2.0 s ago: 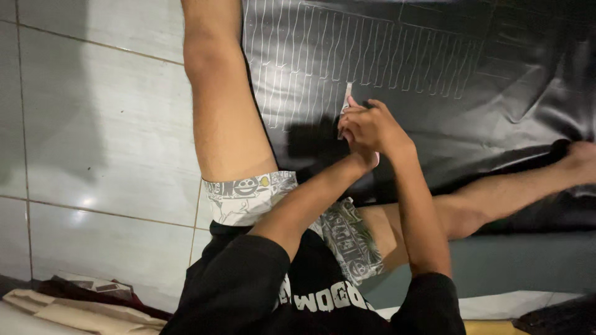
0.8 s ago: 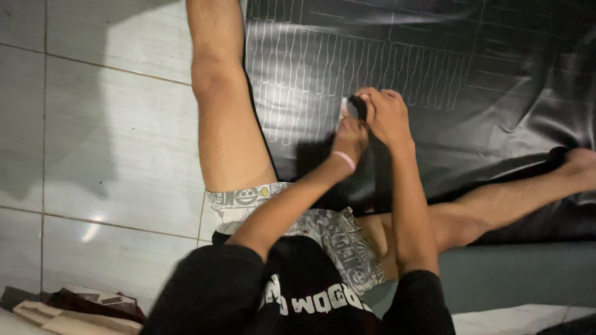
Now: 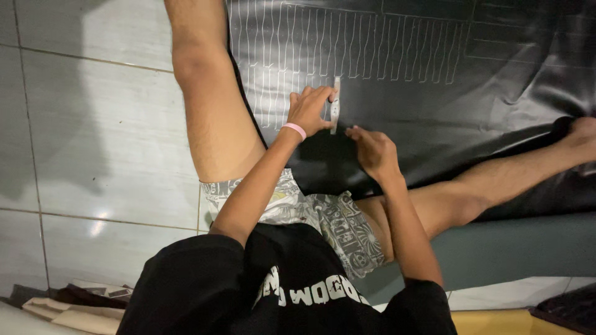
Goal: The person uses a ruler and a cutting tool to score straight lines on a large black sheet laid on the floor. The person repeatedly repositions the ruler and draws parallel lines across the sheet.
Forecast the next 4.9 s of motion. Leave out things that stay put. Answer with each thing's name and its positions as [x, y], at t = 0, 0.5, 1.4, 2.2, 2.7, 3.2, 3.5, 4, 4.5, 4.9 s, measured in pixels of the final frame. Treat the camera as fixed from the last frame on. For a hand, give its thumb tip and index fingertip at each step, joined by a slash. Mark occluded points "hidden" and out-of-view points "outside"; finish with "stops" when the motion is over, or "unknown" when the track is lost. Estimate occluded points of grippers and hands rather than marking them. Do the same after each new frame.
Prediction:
white ruler-like template strip: [335, 106] [338, 106] [347, 105] stops
thin dark scoring pen: [346, 129] [346, 113] [376, 115] [371, 113] [376, 111] [362, 99] [371, 86] [357, 93] [350, 131] [353, 112]
left hand: [332, 127]/[332, 101] [333, 129]/[335, 99] [343, 130]/[346, 98] [343, 127]/[346, 93] [340, 122]/[343, 99] [384, 139]/[379, 113] [358, 130]/[364, 107] [341, 118]/[345, 106] [340, 124]/[339, 103] [341, 125]/[343, 93]
right hand: [358, 136]/[350, 130] [358, 115]/[350, 115] [395, 115]/[387, 112] [391, 114]/[383, 111] [393, 113]/[385, 109] [349, 131]/[343, 122] [356, 106]/[351, 102] [370, 102]/[361, 95] [365, 137]/[358, 130] [365, 112]/[357, 110]

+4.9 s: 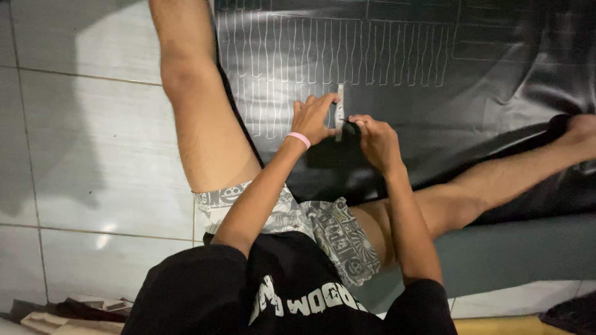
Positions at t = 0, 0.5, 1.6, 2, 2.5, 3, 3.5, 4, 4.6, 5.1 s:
white ruler-like template strip: [340, 113] [346, 113] [347, 110] [348, 108] [347, 109] [349, 105] [353, 113] [351, 110] stops
thin dark scoring pen: [348, 121] [368, 119] [371, 122] [371, 120] [374, 117] [368, 105] [360, 91] hidden hidden [361, 114]
left hand: [338, 133]/[338, 101] [343, 135]/[343, 103] [346, 131]/[346, 98] [345, 132]/[347, 99] [343, 128]/[347, 98] [383, 127]/[371, 101] [350, 129]/[361, 113] [342, 123]/[345, 110] [343, 129]/[340, 114] [345, 131]/[347, 100]
right hand: [361, 120]/[353, 119] [389, 120]/[381, 118] [390, 121]/[384, 118] [389, 119]/[383, 117] [394, 114]/[387, 112] [357, 135]/[350, 128] [359, 100]/[360, 93] [369, 137]/[359, 127] [376, 132]/[365, 126] [379, 115]/[371, 112]

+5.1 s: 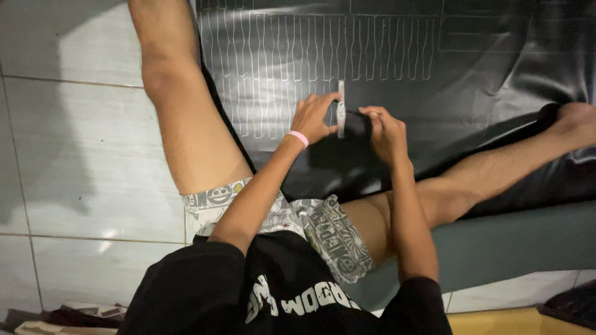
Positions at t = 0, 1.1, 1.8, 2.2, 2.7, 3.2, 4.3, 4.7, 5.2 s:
white ruler-like template strip: [341, 110] [350, 107] [349, 103] [352, 106] [350, 117] [346, 112] [349, 106] [347, 106] [358, 106]
thin dark scoring pen: [356, 112] [369, 120] [373, 99] [370, 101] hidden hidden [363, 131] [358, 111] [382, 112]
left hand: [340, 130]/[341, 99] [348, 128]/[348, 94] [387, 115]/[370, 94] [388, 135]/[376, 113] [350, 131]/[354, 125] [349, 129]/[354, 117] [346, 123]/[343, 108] [344, 124]/[336, 115] [353, 126]/[357, 105]
right hand: [374, 113]/[366, 110] [389, 119]/[381, 117] [360, 131]/[353, 126] [358, 129]/[353, 123] [356, 114]/[352, 111] [349, 122]/[349, 108] [376, 137]/[367, 128] [371, 110]/[365, 109] [396, 107]/[392, 107]

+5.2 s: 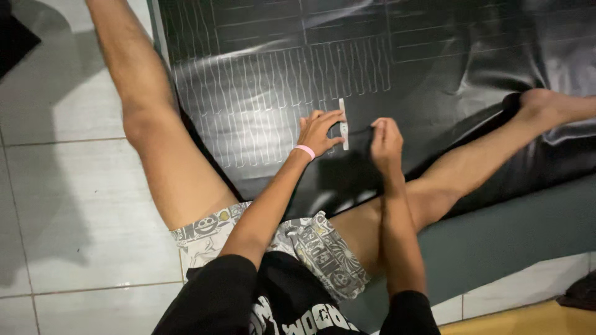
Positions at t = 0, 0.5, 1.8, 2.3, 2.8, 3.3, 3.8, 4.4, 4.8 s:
white ruler-like template strip: [344, 125] [343, 121] [336, 176] [304, 153] [290, 134] [304, 114] [308, 142] [304, 148] [302, 147]
left hand: [341, 143]/[342, 124] [146, 165]/[143, 160] outside unknown
right hand: [378, 123]/[374, 123] [344, 135]/[348, 116] [333, 184]/[342, 169] [299, 163]/[309, 145] [284, 146]/[295, 128] [297, 131]/[310, 118] [303, 155]/[302, 141] [300, 164]/[304, 141] [298, 169]/[298, 139]

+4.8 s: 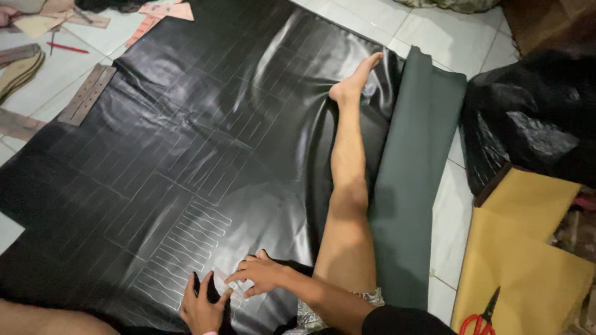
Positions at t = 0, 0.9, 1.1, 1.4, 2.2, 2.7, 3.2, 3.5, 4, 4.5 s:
white ruler-like template strip: [234, 285] [229, 274] [231, 277] [231, 278] [232, 277] [236, 264] [230, 271] [238, 267] [242, 258] [242, 258]
left hand: [228, 290]/[208, 275] [219, 305]/[195, 289] [236, 296]/[210, 277] [235, 295]/[213, 274] [236, 293]/[215, 273] [240, 280]/[220, 260] [242, 281]/[220, 269] [240, 253]/[234, 255] [280, 240]/[257, 239] [279, 230]/[258, 230]
right hand: [248, 301]/[226, 284] [251, 287]/[232, 270] [253, 289]/[235, 271] [253, 290]/[234, 274] [254, 286]/[234, 270] [257, 273]/[236, 260] [252, 279]/[230, 267] [231, 234]/[225, 228] [231, 289]/[227, 288] [233, 290]/[232, 291]

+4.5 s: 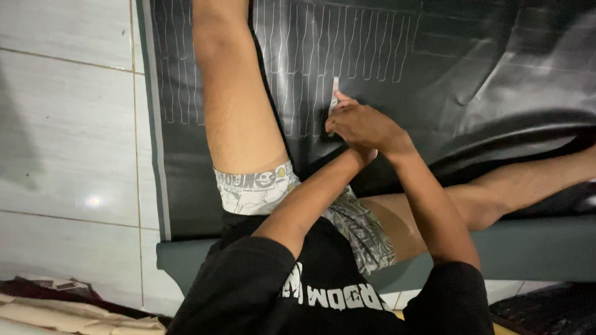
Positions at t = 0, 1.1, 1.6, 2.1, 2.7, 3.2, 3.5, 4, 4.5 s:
white ruler-like template strip: [333, 105] [338, 107] [339, 105] [341, 103] [350, 102] [350, 102] [350, 103] [349, 100] [348, 106]
thin dark scoring pen: hidden [339, 145] [349, 121] [358, 108] [381, 108] [381, 108] [380, 107] [372, 97] [373, 81]
left hand: [382, 133]/[372, 110] [332, 127]/[341, 95] [331, 130]/[345, 78] [335, 130]/[348, 83] [343, 129]/[350, 84] [342, 128]/[350, 84] [341, 127]/[351, 85] [391, 128]/[385, 104] [370, 129]/[376, 106]
right hand: [336, 131]/[331, 130] [351, 147]/[346, 143] [360, 131]/[353, 121] [371, 113]/[365, 109] [397, 112]/[393, 107] [395, 110]/[391, 107] [394, 109]/[390, 105] [357, 124]/[352, 122] [353, 114]/[352, 104]

